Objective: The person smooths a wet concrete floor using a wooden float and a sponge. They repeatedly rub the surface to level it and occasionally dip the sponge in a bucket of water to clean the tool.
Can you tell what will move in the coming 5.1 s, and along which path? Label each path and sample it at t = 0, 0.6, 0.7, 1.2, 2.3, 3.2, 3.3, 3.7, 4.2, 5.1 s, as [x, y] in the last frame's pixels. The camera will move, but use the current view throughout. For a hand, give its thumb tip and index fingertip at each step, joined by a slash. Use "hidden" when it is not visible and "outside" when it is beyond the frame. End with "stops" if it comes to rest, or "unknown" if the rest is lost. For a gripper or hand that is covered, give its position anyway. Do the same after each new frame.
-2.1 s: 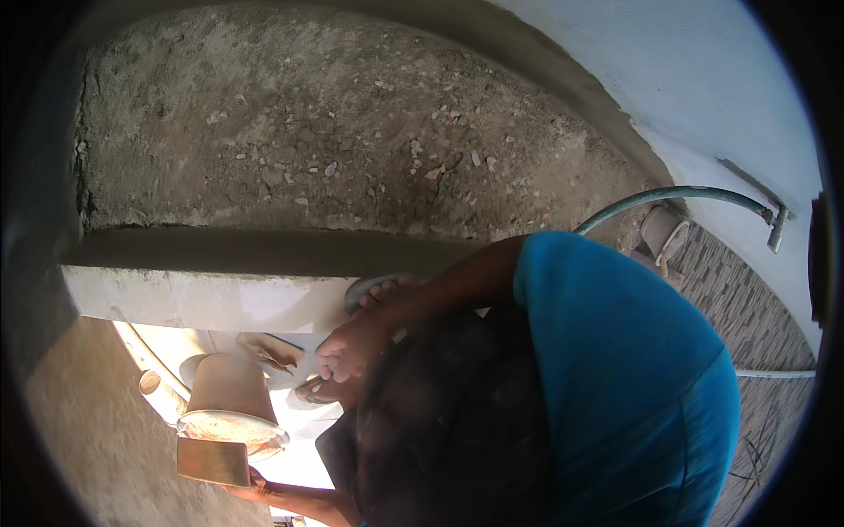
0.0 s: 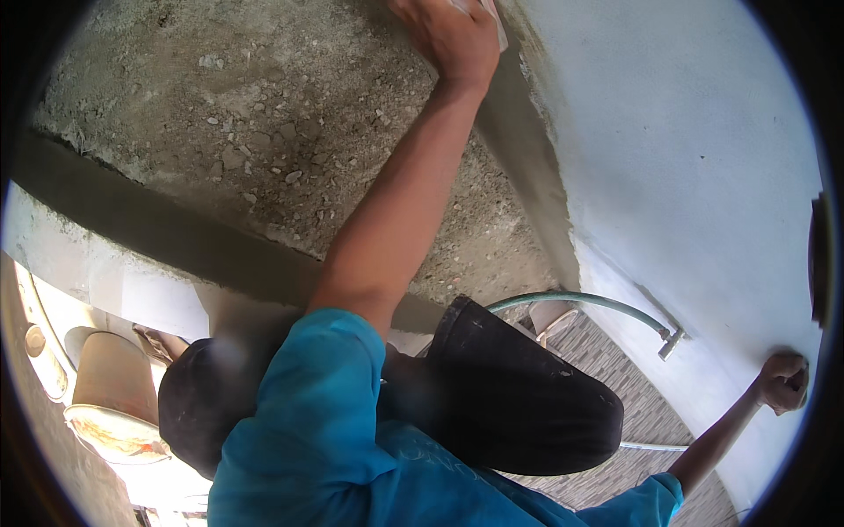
wooden float with red edge: [485, 16] [488, 17] outside hidden [523, 86] hidden hidden hidden [548, 165] [112, 375]
left hand: outside [498, 27]/[474, 3] outside outside [519, 64]/[505, 45] [460, 2]/outside [471, 15]/outside outside [529, 154]/[506, 128] [102, 382]/[101, 383]

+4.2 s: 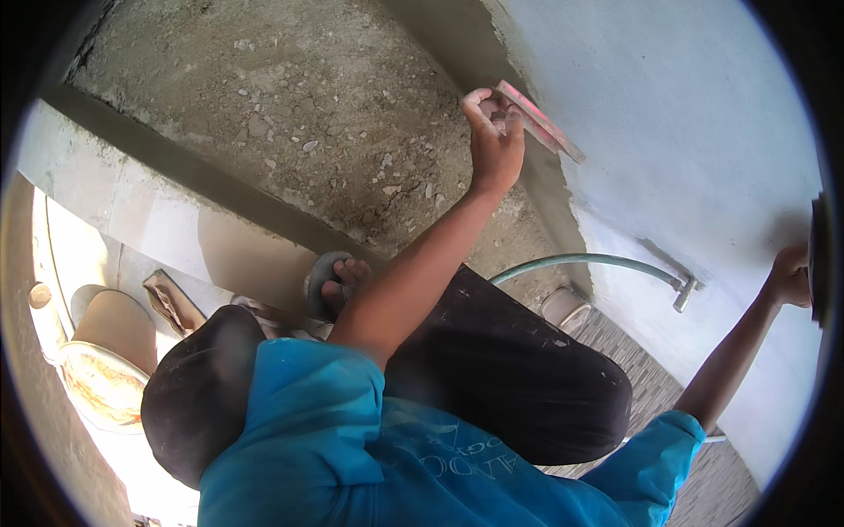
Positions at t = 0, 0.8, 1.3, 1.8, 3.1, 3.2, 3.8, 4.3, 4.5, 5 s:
wooden float with red edge: [534, 120] [116, 335] [98, 392] hidden [483, 18] [491, 63] [503, 45] [481, 16] [471, 4] [482, 11]
left hand: [517, 110]/[496, 93] [105, 339]/[104, 342] [91, 388]/[91, 402] unknown

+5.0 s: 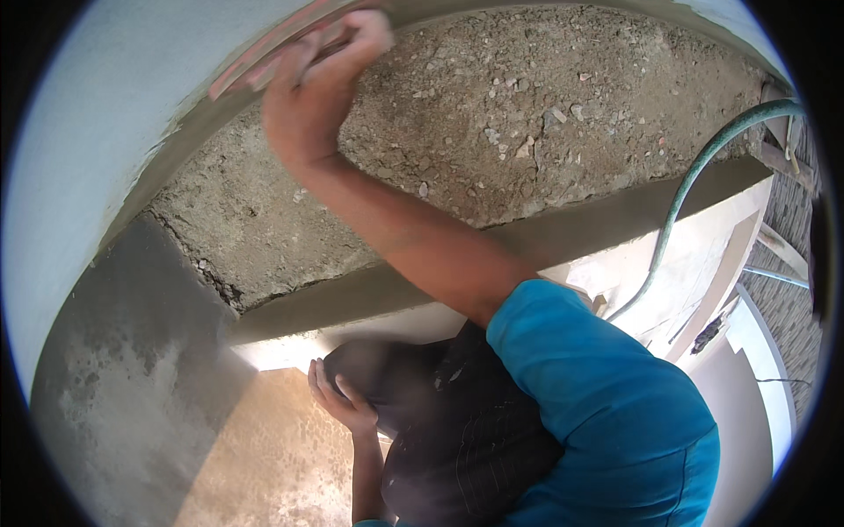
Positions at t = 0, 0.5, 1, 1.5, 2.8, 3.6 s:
wooden float with red edge: [283, 43] outside outside [629, 3] outside [352, 280]
left hand: [340, 378]/[319, 362] [331, 377]/[312, 362] [324, 377]/[303, 365] [325, 373]/[302, 362] [333, 383]/[311, 373] [298, 282]/[313, 225]
right hand: [328, 14]/[375, 7] outside outside/[664, 2] [664, 11]/[678, 14] outside [339, 264]/[317, 255]

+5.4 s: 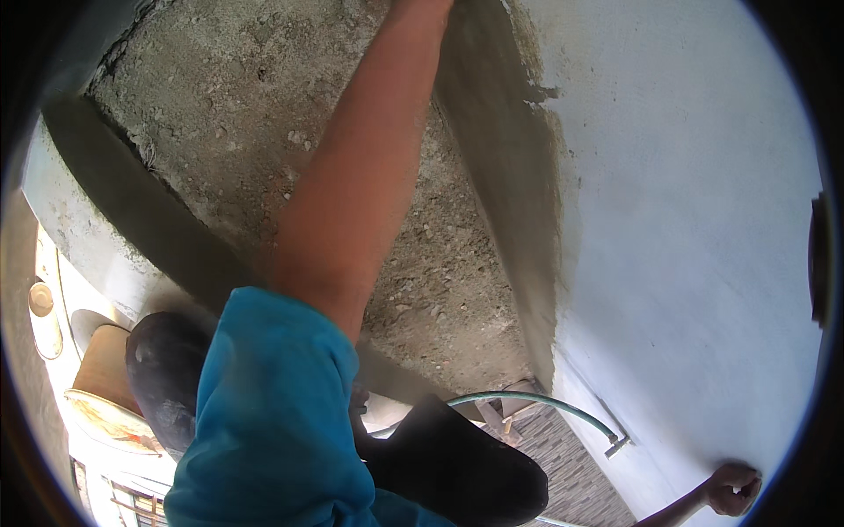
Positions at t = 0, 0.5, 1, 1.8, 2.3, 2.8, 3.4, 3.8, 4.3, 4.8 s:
wooden float with red edge: hidden hidden outside outside [502, 39] [519, 83] outside [482, 6] outside [518, 66]
left hand: outside outside outside [458, 11]/outside [482, 50]/[493, 8] [499, 72]/[509, 19] [483, 36]/outside [477, 38]/outside outside [498, 92]/[487, 40]

